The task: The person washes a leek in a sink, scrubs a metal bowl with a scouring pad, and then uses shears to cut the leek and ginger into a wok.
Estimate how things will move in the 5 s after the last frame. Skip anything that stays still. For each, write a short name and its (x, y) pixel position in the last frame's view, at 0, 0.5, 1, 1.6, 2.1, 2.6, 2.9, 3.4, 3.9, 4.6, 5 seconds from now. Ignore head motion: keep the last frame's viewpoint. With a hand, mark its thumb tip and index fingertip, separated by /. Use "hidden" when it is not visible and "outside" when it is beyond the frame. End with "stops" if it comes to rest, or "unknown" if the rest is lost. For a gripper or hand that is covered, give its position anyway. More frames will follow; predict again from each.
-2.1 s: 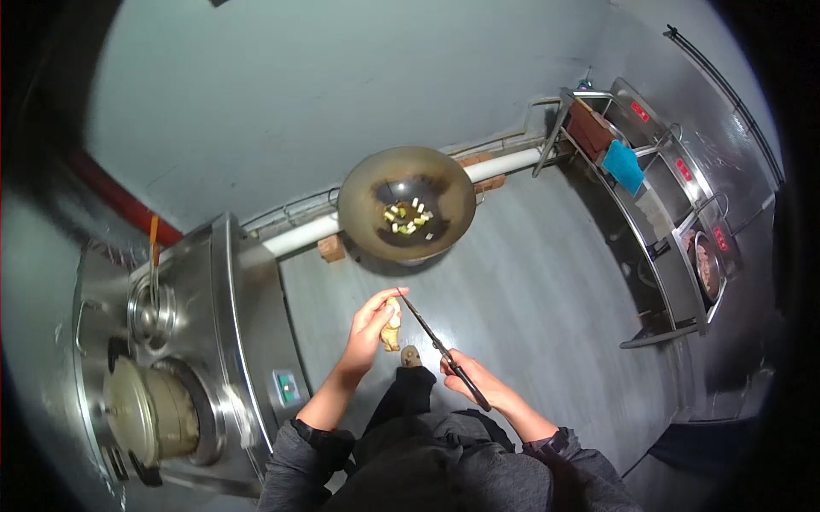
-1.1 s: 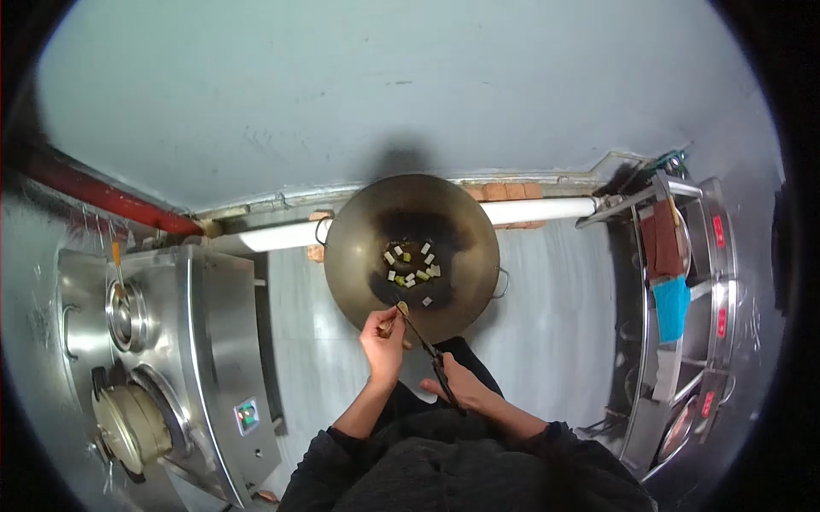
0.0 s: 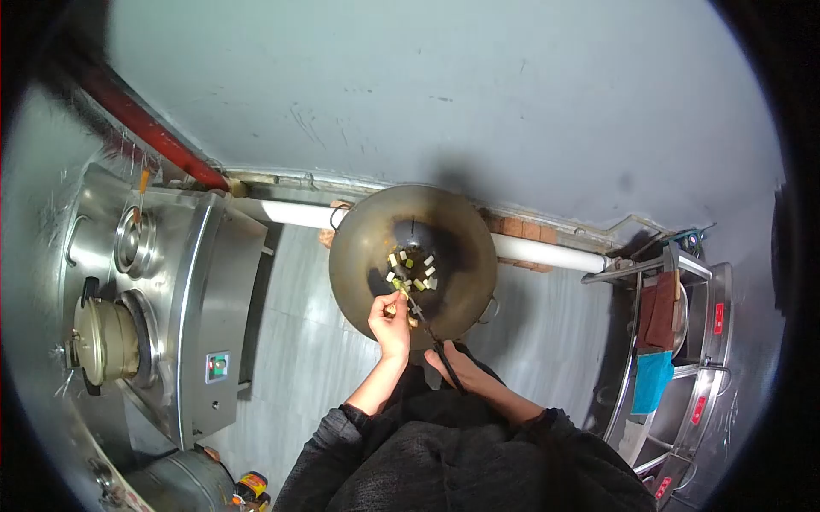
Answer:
large black shears: (436, 342) (442, 339) (449, 332) (454, 332) (455, 327) (458, 325) (456, 319) (451, 323) (447, 329) stops
piece of ginger root: (402, 307) (414, 312) (423, 312) (424, 310) (426, 309) (430, 306) (416, 292) (409, 290) (415, 298) (404, 288) (408, 289)
left hand: (402, 296)/(403, 298) (416, 301)/(416, 308) (422, 300)/(424, 301) (416, 297)/(420, 293) (427, 295)/(426, 293) (425, 292)/(417, 289) (410, 290)/(402, 282) (403, 292)/(402, 285) (413, 296)/(412, 287) (400, 287)/(399, 283) (403, 289)/(402, 287)
right hand: (428, 352)/(443, 358) (439, 346)/(443, 355) (450, 339)/(459, 371) (458, 340)/(457, 355) (451, 340)/(459, 347) (457, 336)/(464, 355) (461, 336)/(464, 352) (450, 346)/(458, 344) (451, 338)/(449, 352) (454, 344)/(453, 357) (450, 354)/(453, 359)

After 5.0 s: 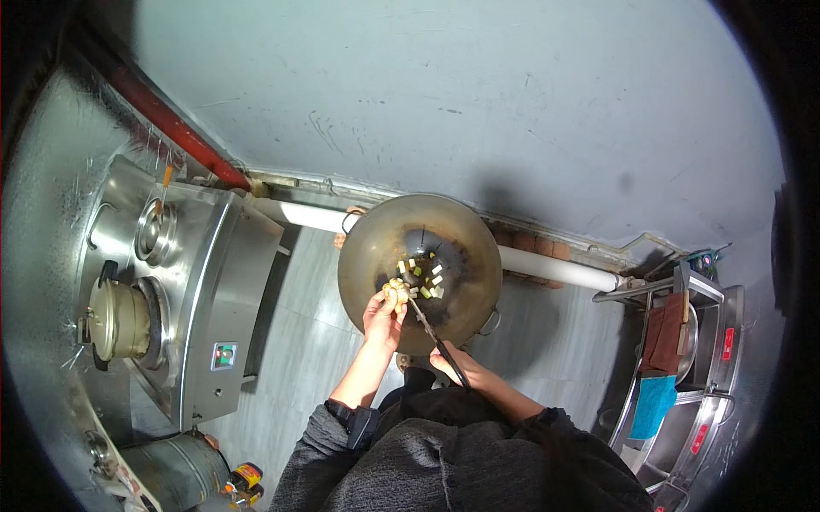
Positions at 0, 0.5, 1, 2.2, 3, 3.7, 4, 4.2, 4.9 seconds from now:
large black shears: (433, 334) (438, 339) (440, 334) (445, 333) (439, 335) (447, 312) (431, 333) stops
piece of ginger root: (397, 292) (405, 301) (405, 297) (401, 296) (401, 299) (409, 313) (392, 293) stops
left hand: (392, 291)/(392, 290) (399, 297)/(403, 294) (401, 293)/(405, 290) (394, 289)/(405, 292) (400, 292)/(406, 294) (406, 308)/(413, 305) (381, 286)/(392, 287) (385, 286)/(396, 288) (391, 286)/(400, 291)
right hand: (429, 356)/(435, 362) (437, 351)/(440, 366) (439, 350)/(450, 365) (446, 345)/(455, 366) (437, 352)/(451, 358) (442, 327)/(457, 344) (430, 356)/(441, 347) (429, 356)/(435, 351) (431, 346)/(432, 358)

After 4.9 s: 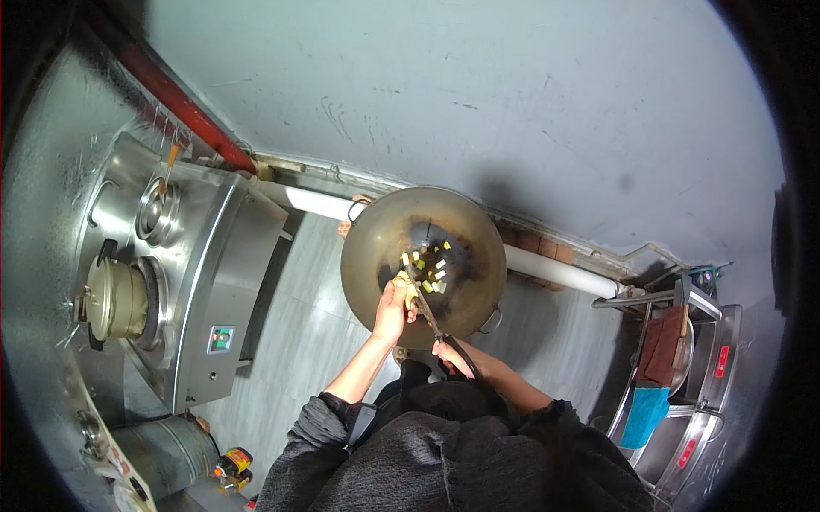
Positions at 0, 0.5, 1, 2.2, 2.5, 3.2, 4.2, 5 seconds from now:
piece of ginger root: (406, 289) (412, 294) (421, 300) (410, 293) stops
left hand: (400, 279)/(408, 285) (408, 284)/(417, 292) (419, 293)/(424, 300) (398, 285)/(398, 292) (400, 286)/(400, 293) (408, 287)/(407, 294) (407, 285)/(406, 290) (412, 289)/(407, 292)

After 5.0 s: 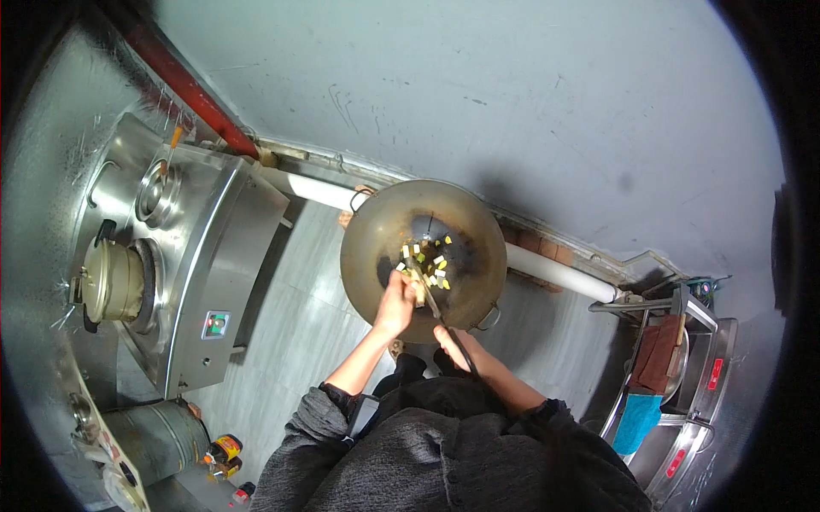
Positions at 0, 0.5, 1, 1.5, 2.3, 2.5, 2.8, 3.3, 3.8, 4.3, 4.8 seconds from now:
large black shears: (439, 319) (445, 315) (448, 322) (444, 329) (445, 334) (444, 332) (444, 331) (445, 333) (448, 333) (444, 327) (453, 327)
piece of ginger root: (415, 289) (422, 292) (409, 286) (418, 291) (409, 284) (414, 288) (420, 292) (418, 294) (423, 295) (424, 304) (432, 287)
left hand: (414, 281)/(409, 283) (420, 281)/(416, 286) (405, 278)/(404, 277) (417, 284)/(411, 286) (407, 277)/(403, 279) (411, 280)/(407, 282) (417, 282)/(411, 286) (415, 284)/(410, 286) (421, 290)/(414, 291) (424, 296)/(418, 297) (420, 285)/(422, 280)
right hand: (436, 328)/(445, 345) (439, 327)/(454, 348) (447, 337)/(457, 343) (444, 341)/(441, 350) (441, 345)/(447, 352) (443, 345)/(446, 350) (445, 342)/(447, 352) (441, 345)/(454, 360) (444, 349)/(459, 363) (441, 338)/(451, 358) (447, 340)/(456, 343)

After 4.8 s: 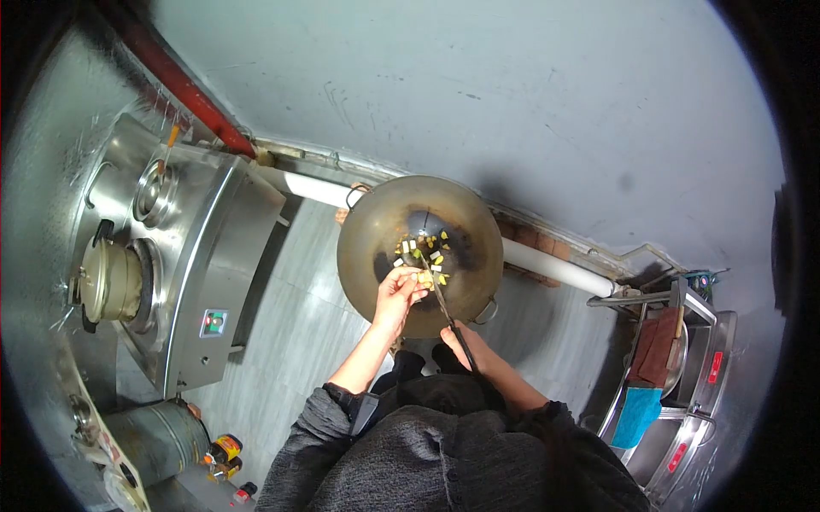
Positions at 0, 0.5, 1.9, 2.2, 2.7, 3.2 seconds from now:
large black shears: (448, 317) (447, 319) (450, 315) (493, 286) (457, 306) (425, 324)
piece of ginger root: (427, 278) (412, 274) (374, 309) (360, 313) (379, 303) (390, 289)
left hand: (415, 276)/(417, 271) (406, 275)/(404, 268) (369, 310)/(370, 300) (353, 315)/(356, 306) (371, 309)/(371, 300) (390, 293)/(386, 292)
right hand: (443, 330)/(452, 334) (440, 341)/(457, 335) (451, 332)/(450, 340) (494, 293)/(485, 316) (457, 317)/(457, 329) (422, 351)/(434, 339)

